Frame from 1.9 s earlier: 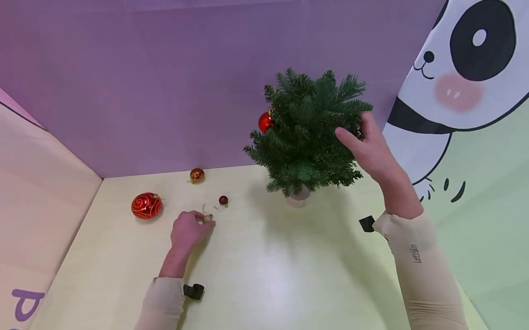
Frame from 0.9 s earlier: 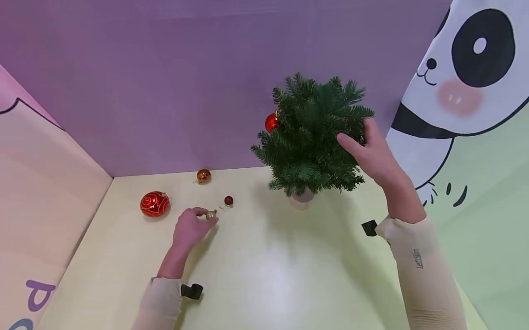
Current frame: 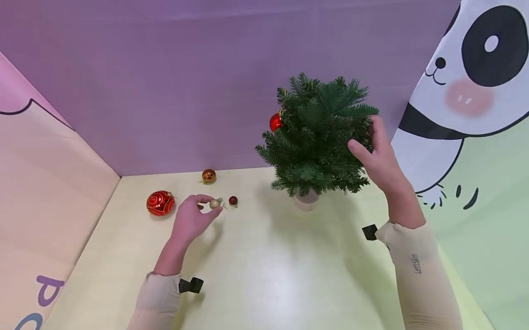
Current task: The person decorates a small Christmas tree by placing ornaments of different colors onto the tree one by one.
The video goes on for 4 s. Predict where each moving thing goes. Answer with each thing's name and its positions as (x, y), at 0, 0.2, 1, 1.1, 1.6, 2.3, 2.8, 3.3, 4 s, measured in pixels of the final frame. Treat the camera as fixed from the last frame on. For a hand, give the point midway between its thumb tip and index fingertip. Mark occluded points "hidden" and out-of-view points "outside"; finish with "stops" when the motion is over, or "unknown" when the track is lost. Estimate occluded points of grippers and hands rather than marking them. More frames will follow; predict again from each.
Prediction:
small pale gold glitter ornament: (214, 204) (215, 201) (229, 189) (230, 188) (237, 183) (250, 169) (255, 168) (263, 167) (267, 162)
left hand: (211, 202) (212, 201) (226, 189) (228, 188) (234, 182) (248, 171) (253, 169) (260, 168) (265, 164)
right hand: (346, 126) (346, 127) (346, 128) (349, 127) (352, 126) (349, 133) (347, 135) (355, 136) (369, 140)

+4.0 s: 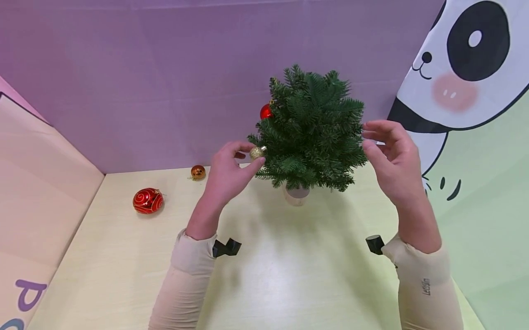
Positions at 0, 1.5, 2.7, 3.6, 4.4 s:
small pale gold glitter ornament: (256, 153) (265, 150) (273, 142) (274, 149) (272, 153)
left hand: (253, 155) (262, 151) (269, 145) (270, 151) (268, 156)
right hand: (356, 135) (321, 144) (295, 156) (282, 158) (285, 151)

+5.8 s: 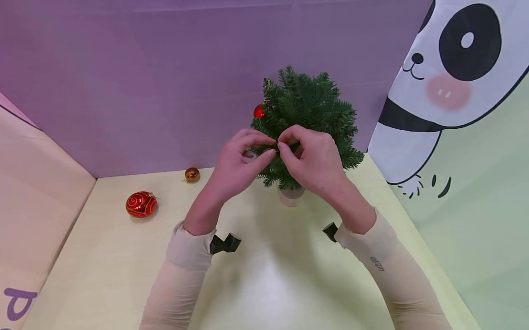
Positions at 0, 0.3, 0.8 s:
left hand: (266, 150) (270, 149) (268, 138)

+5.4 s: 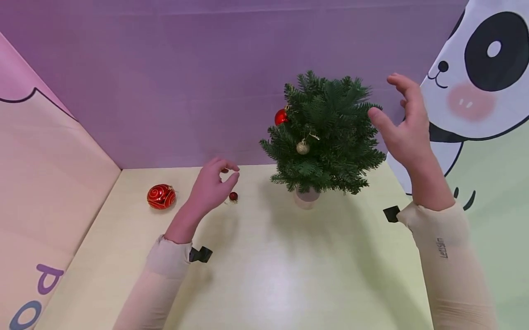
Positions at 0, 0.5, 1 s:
left hand: (233, 173) (216, 188) (211, 198)
right hand: (369, 94) (350, 95) (343, 102)

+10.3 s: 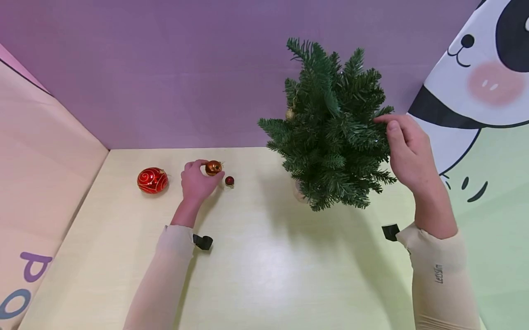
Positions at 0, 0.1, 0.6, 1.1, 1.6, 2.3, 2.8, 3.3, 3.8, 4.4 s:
small green Christmas tree: (328, 129) (328, 129) (329, 130) (328, 129) (330, 130) (335, 130) (345, 131) stops
shiny copper ball ornament: (213, 168) (213, 168) (209, 173) (212, 177) (216, 183) (223, 194) (231, 198) (234, 195) (242, 187) (252, 184)
left hand: (210, 168) (210, 168) (207, 173) (211, 177) (214, 182) (220, 194) (227, 197) (232, 194) (240, 187) (251, 184)
right hand: (372, 122) (372, 122) (371, 123) (371, 121) (372, 124) (376, 121) (403, 137) (360, 167) (333, 177) (311, 186)

